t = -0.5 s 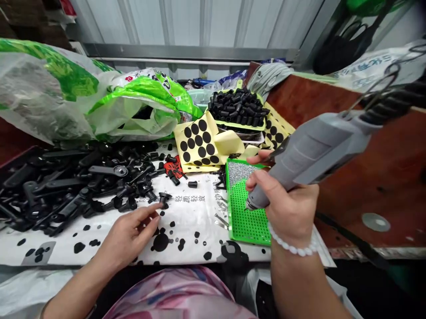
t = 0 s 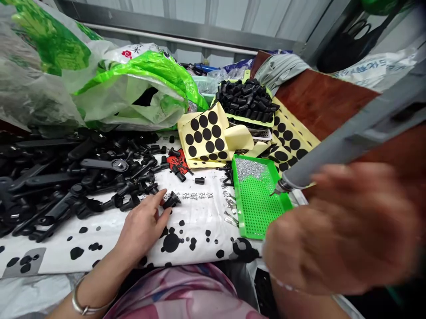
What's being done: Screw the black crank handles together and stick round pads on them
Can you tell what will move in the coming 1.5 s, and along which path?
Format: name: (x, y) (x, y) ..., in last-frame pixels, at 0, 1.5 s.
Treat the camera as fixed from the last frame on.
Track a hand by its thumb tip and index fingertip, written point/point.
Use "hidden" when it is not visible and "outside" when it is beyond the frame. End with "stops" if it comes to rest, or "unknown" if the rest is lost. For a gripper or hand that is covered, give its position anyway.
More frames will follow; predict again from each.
short black flanged socket: (171, 201) (178, 215)
left hand: (169, 207)/(166, 191) (173, 222)/(181, 212)
right hand: (258, 207)/(325, 170) (181, 217)/(175, 199)

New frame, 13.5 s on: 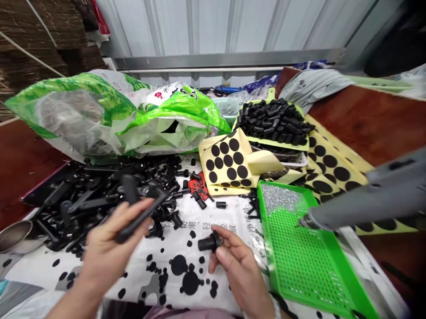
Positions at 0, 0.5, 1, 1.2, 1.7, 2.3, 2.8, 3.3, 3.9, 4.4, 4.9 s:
grey electric screwdriver: (379, 195) (379, 195) (379, 195) (379, 195) (379, 195) (379, 195) (379, 195) (415, 166) (424, 260) outside outside
black crank arm with round head: (138, 218) (203, 237) (180, 242) (176, 235) (185, 245) (187, 245) (177, 253) (176, 256) (200, 263) stops
short black flanged socket: (210, 242) (245, 247) (201, 243) (195, 243) (196, 239) (195, 236) hidden hidden hidden hidden hidden
left hand: (146, 222)/(147, 201) (200, 245)/(208, 226) (189, 241)/(188, 235) (185, 233)/(186, 223) (188, 253)/(183, 213) (187, 258)/(188, 219) (182, 244)/(189, 223) (172, 240)/(184, 228) (210, 245)/(212, 230) (212, 247)/(212, 231) (217, 251)/(210, 230)
right hand: (218, 247)/(212, 228) (255, 261)/(254, 234) (208, 257)/(208, 225) (200, 257)/(203, 225) (186, 258)/(197, 225) (184, 251)/(196, 226) (248, 262)/(253, 235) (314, 187)/(396, 157) (288, 255)/(292, 204) (297, 245)/(303, 198) (400, 247)/outside

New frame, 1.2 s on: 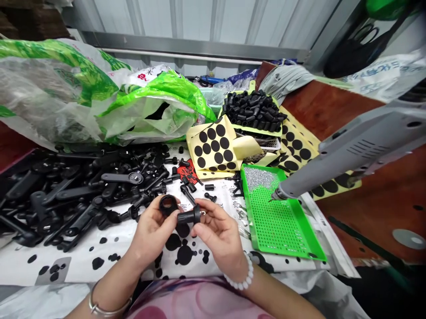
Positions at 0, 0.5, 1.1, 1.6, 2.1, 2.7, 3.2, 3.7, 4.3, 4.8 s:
grey electric screwdriver: (353, 149) (353, 149) (353, 149) (353, 149) (344, 140) hidden (349, 181) (411, 205) (402, 214) outside
black crank arm with round head: (170, 213) (179, 220) (181, 221) (172, 228) (171, 230) (193, 235) (193, 235) (195, 237) (203, 242) (213, 250)
left hand: (179, 210)/(179, 202) (182, 228)/(175, 195) (182, 233)/(180, 200) (176, 219)/(181, 203) (167, 217)/(178, 206) (202, 218)/(203, 208) (204, 220)/(203, 210) (209, 223)/(200, 210) (215, 228)/(209, 217) (227, 237)/(222, 229)
right hand: (195, 226)/(195, 201) (182, 228)/(191, 200) (179, 224)/(189, 203) (236, 221)/(240, 196) (286, 158)/(339, 130) (269, 196)/(271, 160) (274, 190)/(278, 158) (339, 197)/(355, 181) (338, 205)/(354, 190) (365, 204)/(379, 189)

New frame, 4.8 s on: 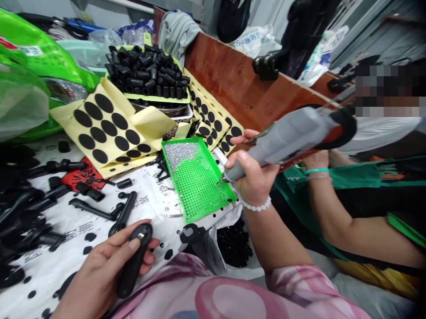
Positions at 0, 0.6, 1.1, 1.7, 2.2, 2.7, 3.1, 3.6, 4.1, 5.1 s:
grey electric screwdriver: (280, 144) hidden (187, 186) (236, 188) (267, 152) (259, 153) (284, 147) hidden hidden hidden
black crank arm with round head: (134, 260) (142, 254) (142, 255) (136, 255) (137, 256) (137, 256) (142, 249) (139, 251) (138, 250) (133, 248)
left hand: (146, 236)/(149, 225) (153, 231)/(160, 223) (153, 230)/(160, 222) (151, 232)/(152, 221) (149, 234)/(150, 227) (148, 235)/(150, 227) (152, 239)/(149, 217) (148, 240)/(153, 217) (147, 237)/(154, 217) (136, 231)/(146, 217)
right hand: (239, 151)/(247, 135) (157, 208)/(156, 167) (153, 211)/(150, 188) (182, 203)/(185, 161) (235, 159)/(243, 145) (229, 161)/(237, 145) (238, 158)/(241, 137) (127, 238)/(140, 173) (133, 238)/(136, 179) (123, 238)/(136, 174)

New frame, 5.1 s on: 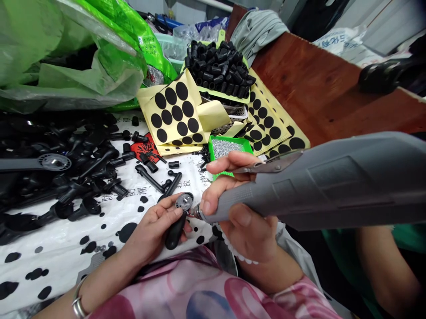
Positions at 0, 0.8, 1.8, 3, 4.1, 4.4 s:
grey electric screwdriver: (319, 183) (326, 197) (320, 192) (314, 179) (298, 196) (268, 189)
left hand: (186, 208)/(188, 198) (190, 212)/(185, 202) (190, 211)/(185, 204) (196, 218)/(188, 196) (194, 217)/(190, 196) (196, 220)/(196, 199)
right hand: (232, 209)/(238, 157) (230, 220)/(233, 165) (224, 214)/(230, 163) (226, 199)/(229, 154) (196, 205)/(201, 170) (190, 203)/(197, 173)

